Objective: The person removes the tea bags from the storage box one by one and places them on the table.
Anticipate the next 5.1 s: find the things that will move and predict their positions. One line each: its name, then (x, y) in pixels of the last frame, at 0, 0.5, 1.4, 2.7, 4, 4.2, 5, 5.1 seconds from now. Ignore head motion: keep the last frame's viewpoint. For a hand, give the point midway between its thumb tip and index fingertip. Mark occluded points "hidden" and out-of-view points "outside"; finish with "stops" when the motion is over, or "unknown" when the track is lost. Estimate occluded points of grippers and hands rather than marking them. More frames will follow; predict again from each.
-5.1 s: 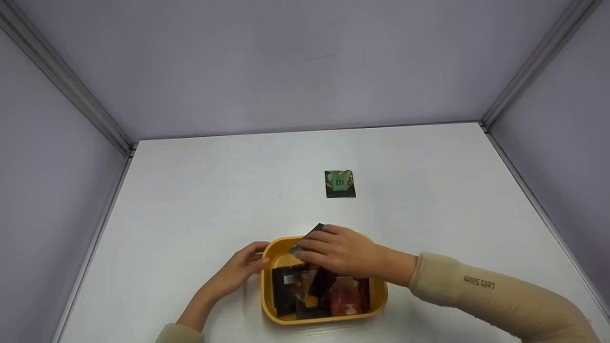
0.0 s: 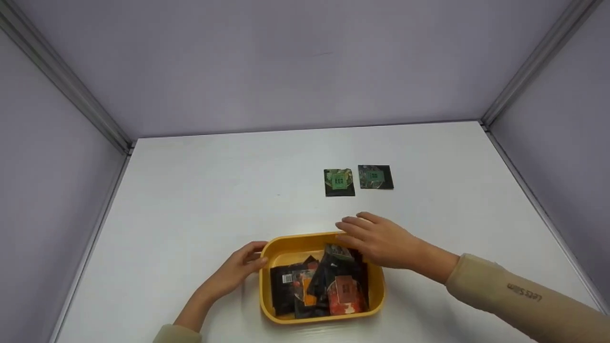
red tea bag: (344, 294) (344, 294) (346, 306) hidden (384, 184) (398, 176) (412, 165) (412, 168)
right hand: (346, 241) (334, 281) (336, 297) (344, 282) (390, 185) (403, 173) (422, 164) (420, 165)

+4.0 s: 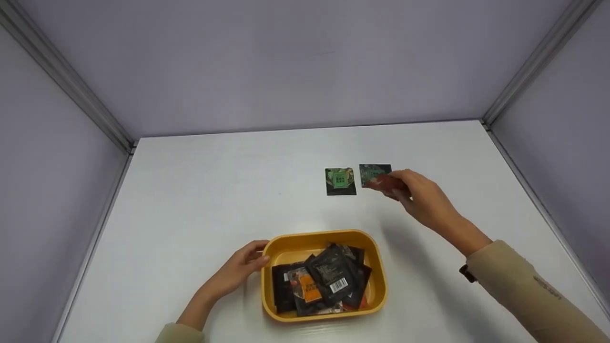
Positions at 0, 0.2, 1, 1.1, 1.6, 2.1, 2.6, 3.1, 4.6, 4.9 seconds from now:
red tea bag: (385, 183) (400, 175) (413, 164) (413, 167) (412, 174) (408, 176) (408, 176) (398, 174) (409, 176) (409, 176)
right hand: (391, 184) (404, 172) (423, 163) (421, 164) (420, 173) (421, 175) (417, 169) (397, 171) (331, 263) (327, 280)

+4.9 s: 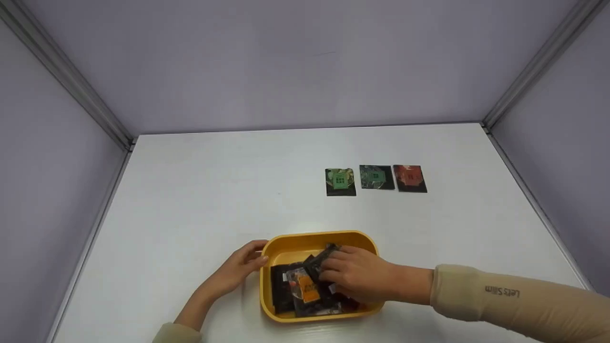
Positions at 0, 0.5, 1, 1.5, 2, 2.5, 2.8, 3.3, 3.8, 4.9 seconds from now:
black tea bag: (327, 272) (327, 268) (327, 266) (327, 263) (329, 260) (344, 242) (357, 228) (382, 210) (408, 195) (439, 177)
right hand: (326, 281) (323, 287) (323, 291) (321, 279) (326, 273) (341, 250) (356, 235) (385, 212) (414, 195) (445, 177)

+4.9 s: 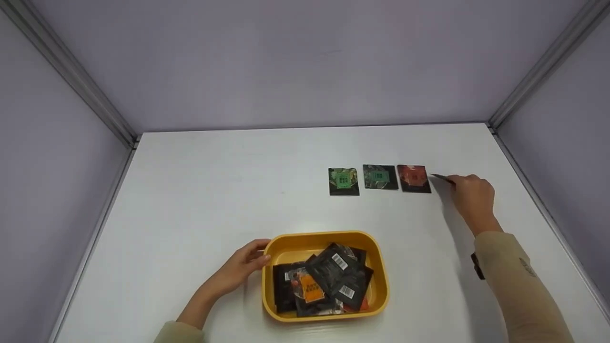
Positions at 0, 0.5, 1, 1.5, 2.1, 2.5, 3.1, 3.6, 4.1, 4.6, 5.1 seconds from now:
right hand: (449, 178) (443, 184) (438, 188) (433, 188) (406, 196) (379, 208) (342, 246) (323, 271) (323, 286) (320, 284) (316, 278)

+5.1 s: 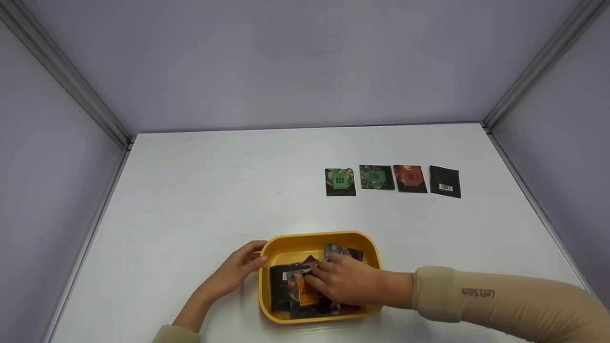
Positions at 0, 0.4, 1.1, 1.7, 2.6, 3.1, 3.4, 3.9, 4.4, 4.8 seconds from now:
black tea bag: (319, 270) (316, 270) (321, 241) (333, 208) (342, 203) stops
right hand: (313, 279) (309, 279) (313, 250) (336, 211) (343, 204) (342, 211) (340, 218) (343, 214) (343, 213) (331, 236)

